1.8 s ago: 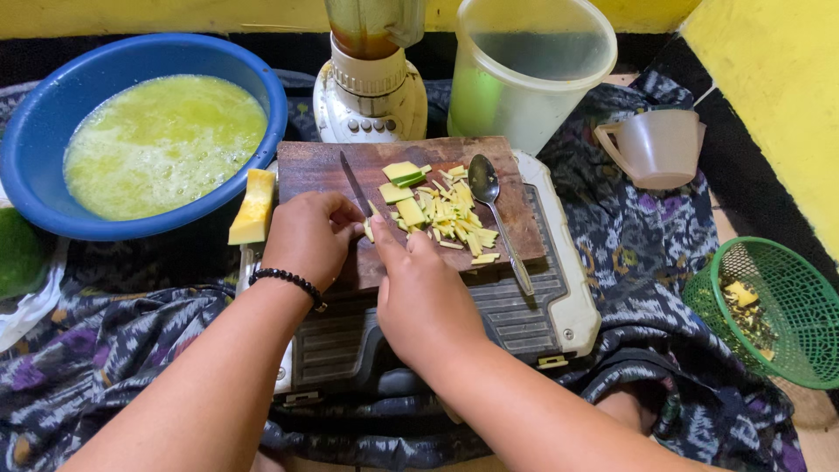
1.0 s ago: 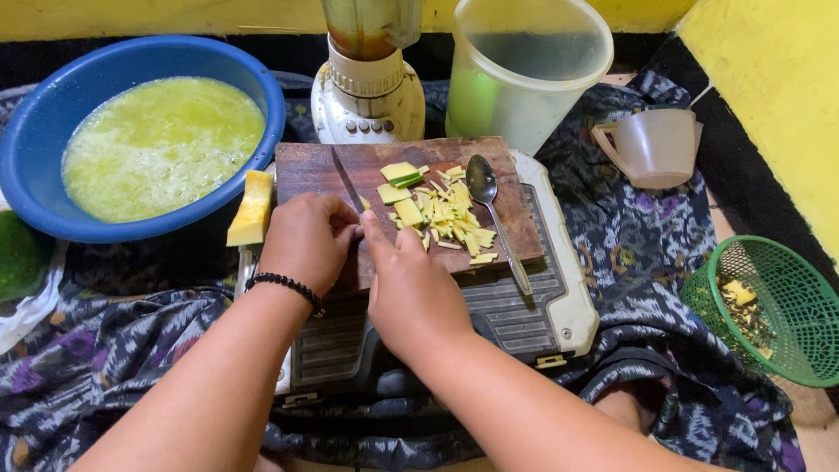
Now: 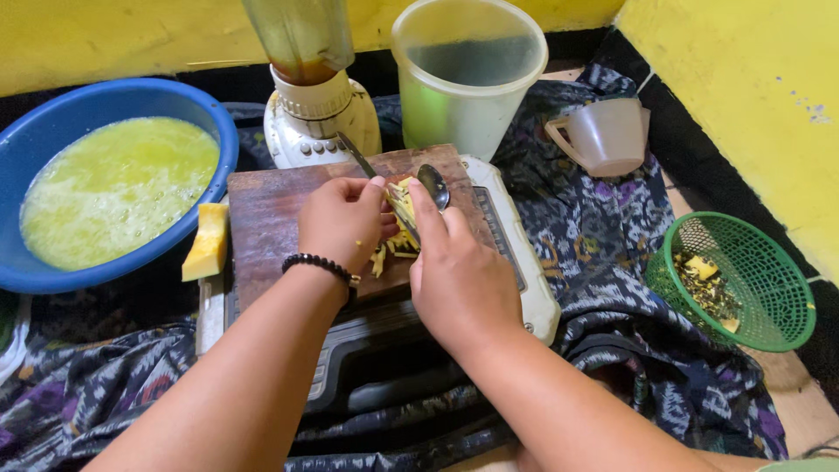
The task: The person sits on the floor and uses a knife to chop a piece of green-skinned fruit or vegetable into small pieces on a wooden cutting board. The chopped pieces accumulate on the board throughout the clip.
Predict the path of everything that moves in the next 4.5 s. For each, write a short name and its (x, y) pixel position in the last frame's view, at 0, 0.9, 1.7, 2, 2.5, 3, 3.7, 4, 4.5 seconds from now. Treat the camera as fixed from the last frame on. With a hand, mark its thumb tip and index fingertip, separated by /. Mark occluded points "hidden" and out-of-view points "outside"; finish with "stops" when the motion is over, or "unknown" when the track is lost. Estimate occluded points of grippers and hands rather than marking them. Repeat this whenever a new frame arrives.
kitchen knife: (381, 186) (419, 178) (408, 177) (407, 180) (409, 172) (390, 170) (414, 166) (411, 168) (391, 176)
square yellow vegetable slice: (355, 185) (355, 185) (355, 185) (355, 185) (355, 185) (355, 185) (355, 185) (354, 185) (312, 178)
left hand: (380, 180)/(383, 192) (397, 154)/(396, 167) (390, 160)/(389, 170) (387, 160)/(385, 169) (397, 161)/(393, 169) (350, 146)/(359, 155) (361, 206)/(339, 191) (353, 204)/(353, 170) (313, 183)/(305, 173)
right hand: (425, 257)/(415, 182) (439, 247)/(447, 167) (431, 249)/(440, 195) (425, 249)/(452, 190) (408, 259)/(427, 161) (430, 242)/(443, 178) (435, 237)/(460, 179) (431, 237)/(456, 179) (410, 243)/(429, 186)

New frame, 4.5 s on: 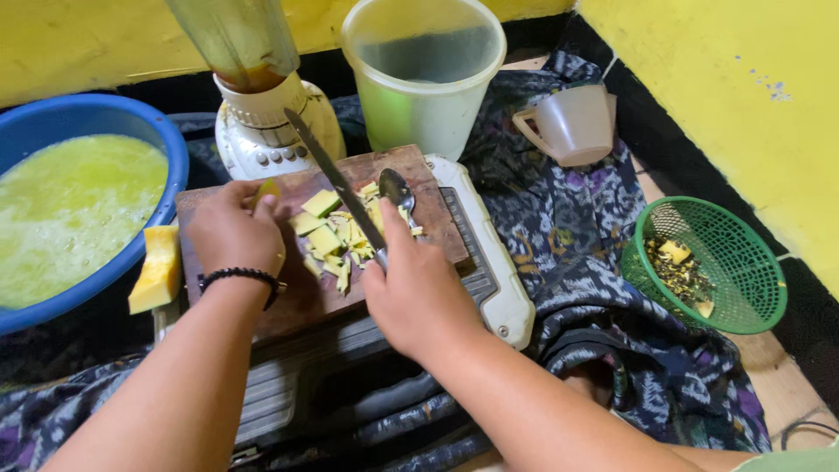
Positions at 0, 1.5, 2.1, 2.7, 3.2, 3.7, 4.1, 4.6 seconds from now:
kitchen knife: (345, 190) (280, 230) (273, 229) stops
square yellow vegetable slice: (267, 193) (286, 242) (290, 254) stops
left hand: (270, 198)/(261, 188) (284, 259)/(273, 239) (273, 261)/(278, 244) (276, 261)/(280, 244) (278, 259)/(281, 241) (282, 262)/(280, 245) stops
right hand: (370, 260)/(388, 197) (316, 320)/(305, 246) (313, 305)/(294, 238) (315, 302)/(299, 237) (316, 297)/(298, 228) (313, 315)/(303, 242) (311, 306)/(295, 237) (309, 299)/(293, 231)

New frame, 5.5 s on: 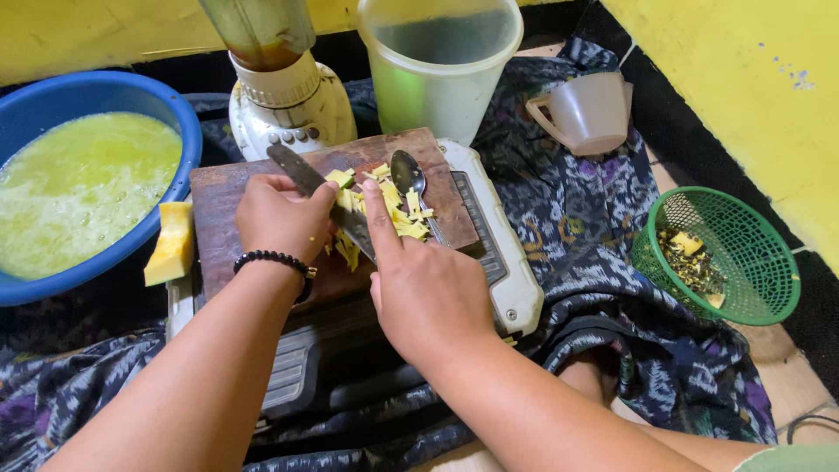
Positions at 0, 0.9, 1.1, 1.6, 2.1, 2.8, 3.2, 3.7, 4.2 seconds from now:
kitchen knife: (336, 207) (469, 185) (465, 180) (345, 193) (400, 179) (461, 177) (466, 178) hidden hidden
left hand: (330, 187)/(293, 190) (316, 189)/(297, 176) (318, 189)/(303, 174) (347, 182)/(292, 170) (333, 166)/(268, 164) (315, 186)/(290, 171) (264, 81)/(217, 62) outside outside
right hand: (375, 282)/(373, 179) (474, 233)/(509, 173) (471, 231)/(504, 167) (370, 259)/(389, 164) (418, 238)/(447, 170) (458, 210)/(465, 200) (335, 112)/(356, 71) (271, 36)/(307, 44) outside

